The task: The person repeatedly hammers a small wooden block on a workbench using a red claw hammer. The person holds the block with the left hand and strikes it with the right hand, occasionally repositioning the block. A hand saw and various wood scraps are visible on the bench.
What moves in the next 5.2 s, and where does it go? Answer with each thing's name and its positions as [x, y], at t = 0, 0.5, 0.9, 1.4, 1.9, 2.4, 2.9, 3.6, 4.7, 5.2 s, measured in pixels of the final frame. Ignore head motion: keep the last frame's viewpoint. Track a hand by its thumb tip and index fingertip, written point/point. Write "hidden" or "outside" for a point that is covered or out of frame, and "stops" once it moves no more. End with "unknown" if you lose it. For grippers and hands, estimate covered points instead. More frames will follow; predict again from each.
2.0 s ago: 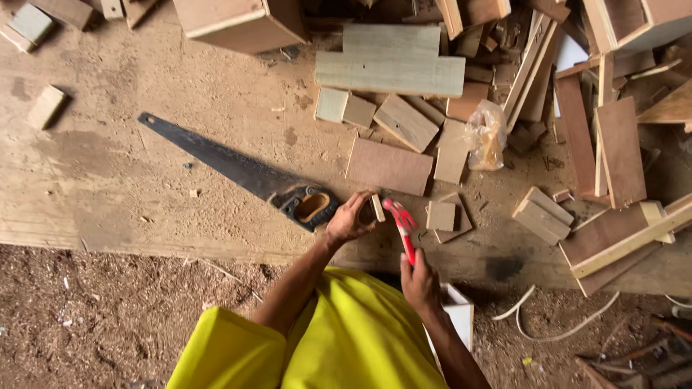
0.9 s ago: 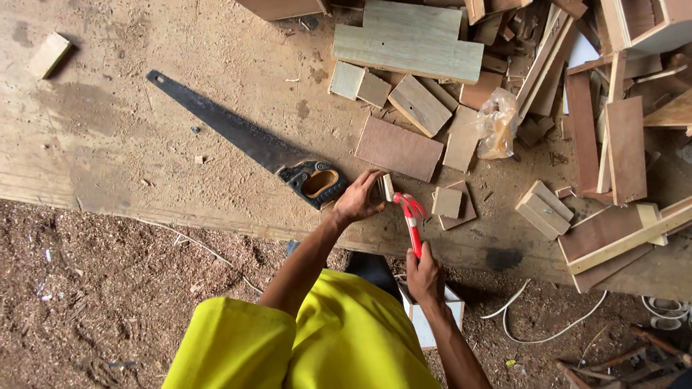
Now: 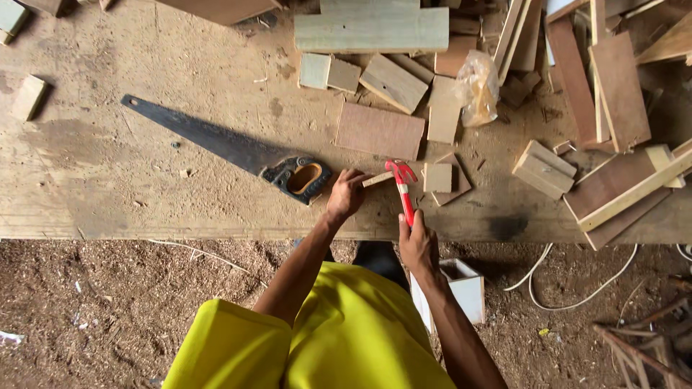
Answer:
red claw hammer: [404, 192] [406, 198] [410, 194] [406, 196] [411, 200] [386, 207] [400, 202] [399, 195] [397, 199] [384, 200]
right hand: [401, 219]/[410, 221] [403, 222]/[411, 225] [404, 220]/[413, 224] [401, 223]/[410, 229] [403, 226]/[411, 233] [387, 233]/[396, 235] [395, 228]/[405, 232] [400, 218]/[406, 225] [396, 221]/[407, 223] [389, 225]/[399, 229]

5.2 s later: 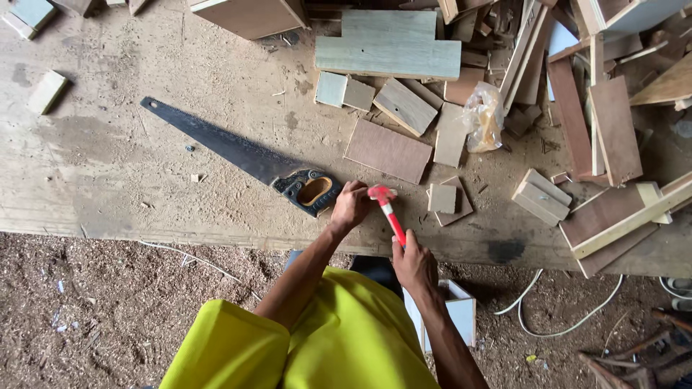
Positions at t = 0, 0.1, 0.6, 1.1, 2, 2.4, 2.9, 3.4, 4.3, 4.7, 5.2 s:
red claw hammer: [389, 213] [402, 209] [410, 213] [414, 210] [407, 206] [403, 204] [414, 207] [408, 209] [405, 208] stops
right hand: [394, 238]/[403, 242] [401, 236]/[408, 243] [404, 234]/[412, 243] [406, 232]/[414, 240] [408, 232]/[415, 239] [404, 230]/[414, 232] [409, 230]/[417, 233] [405, 235]/[410, 244] [403, 234]/[411, 238] stops

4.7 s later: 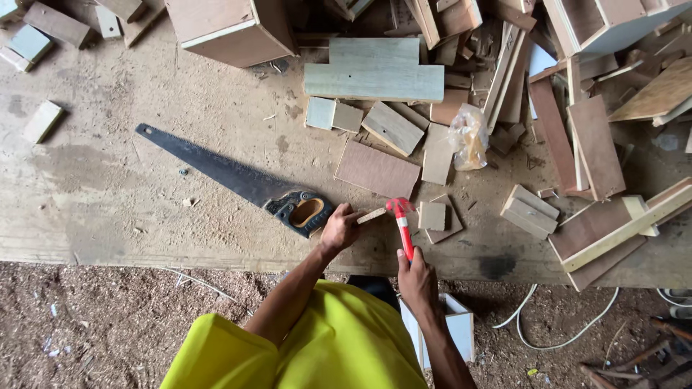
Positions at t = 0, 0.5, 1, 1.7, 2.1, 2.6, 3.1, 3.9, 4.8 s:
red claw hammer: [403, 225] [399, 225] [407, 222] [404, 229] [388, 232] [380, 236] [440, 243] [472, 245] [500, 266]
small pale green-faced wooden block: [372, 216] [372, 212] [373, 211] [373, 212] [367, 215] [376, 211] [385, 208] [400, 220] [437, 232]
left hand: [362, 221]/[369, 207] [363, 222]/[369, 208] [361, 223]/[369, 208] [363, 224]/[369, 208] [367, 220]/[368, 206] [364, 222]/[368, 209] [380, 215]/[385, 207] [409, 232]/[408, 178] [440, 251]/[441, 220]
right hand: [399, 251]/[407, 254] [397, 250]/[405, 254] [401, 247]/[409, 254] [399, 252]/[406, 256] [387, 258]/[398, 254] [382, 258]/[395, 253] [431, 265]/[429, 273] [455, 270]/[451, 281] [480, 286]/[472, 294]

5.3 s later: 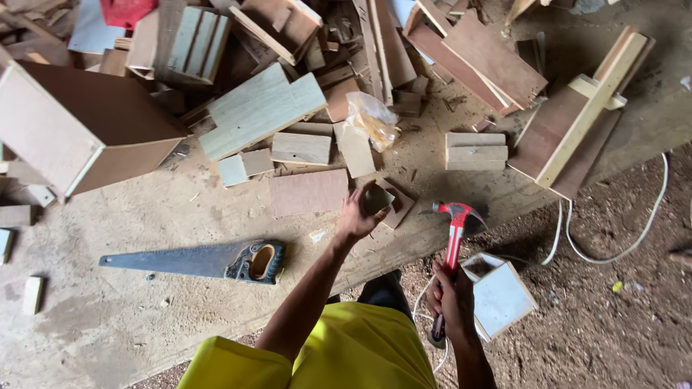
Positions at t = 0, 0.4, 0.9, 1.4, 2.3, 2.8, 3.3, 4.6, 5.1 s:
red claw hammer: [455, 240] [465, 240] [452, 230] [397, 220] [273, 167] [311, 186] [333, 243] [324, 245] [329, 247]
small pale green-faced wooden block: [376, 200] [390, 202] [401, 204] stops
small tan wooden block: [257, 162] [257, 162] [257, 162] [257, 162] [250, 154] [269, 184] [316, 233] [316, 233] [320, 237]
left hand: [392, 213]/[374, 179] [390, 219]/[390, 183] [396, 204]/[393, 193] [319, 193]/[311, 180] [259, 167]/[234, 159] [274, 192]/[275, 183] [315, 242]/[312, 236] stops
right hand: [437, 263]/[441, 277] [444, 266]/[446, 273] [433, 257]/[437, 267] [386, 253]/[395, 257] [275, 197]/[285, 198] [312, 217]/[321, 216] [340, 267]/[353, 267] [326, 264]/[339, 262] [332, 264]/[344, 262]

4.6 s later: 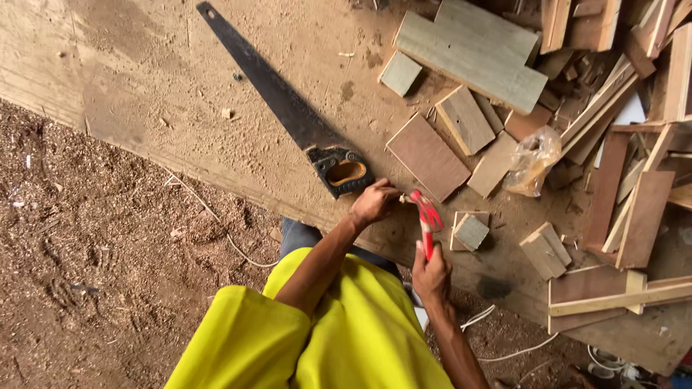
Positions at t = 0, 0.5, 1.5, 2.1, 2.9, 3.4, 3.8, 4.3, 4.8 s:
right hand: [419, 245]/[425, 251] [419, 247]/[426, 252] [420, 249]/[426, 249] [420, 247]/[425, 252] [427, 248]/[430, 256] [428, 252]/[428, 264] [426, 253]/[428, 258] [426, 248]/[428, 257] [432, 247]/[434, 256]

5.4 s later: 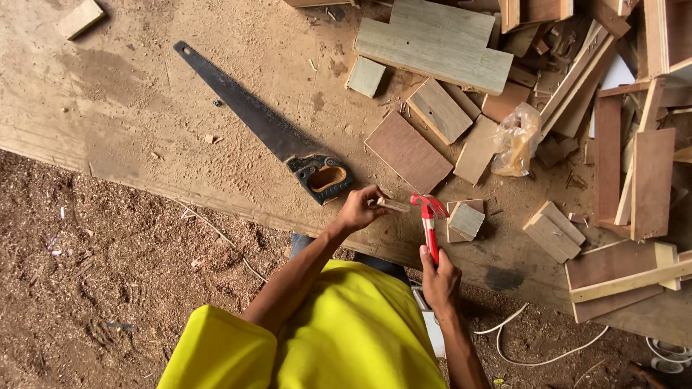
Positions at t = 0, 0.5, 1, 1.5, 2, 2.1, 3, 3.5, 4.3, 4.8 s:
red claw hammer: [429, 226] [408, 230] [389, 226] [396, 228] [434, 224] [438, 224] [418, 229] [411, 227] [420, 228] [419, 235]
small tan wooden block: [393, 205] [381, 204] [390, 200] [387, 200] [377, 199] [374, 203] [374, 203] [372, 204] [381, 203] [380, 205]
left hand: [383, 211]/[384, 200] [374, 206]/[375, 198] [371, 208]/[376, 197] [368, 206]/[373, 195] [370, 210]/[370, 198] [368, 212]/[370, 200] [364, 213]/[364, 195] [371, 207]/[366, 195] [379, 220]/[384, 186] [378, 220]/[384, 187]
right hand: [424, 246]/[428, 262] [407, 250]/[412, 254] [393, 246]/[401, 252] [394, 242]/[401, 244] [426, 243]/[431, 252] [429, 244]/[434, 253] [411, 246]/[416, 256] [407, 246]/[413, 252] [417, 249]/[420, 261] [415, 254]/[419, 264]

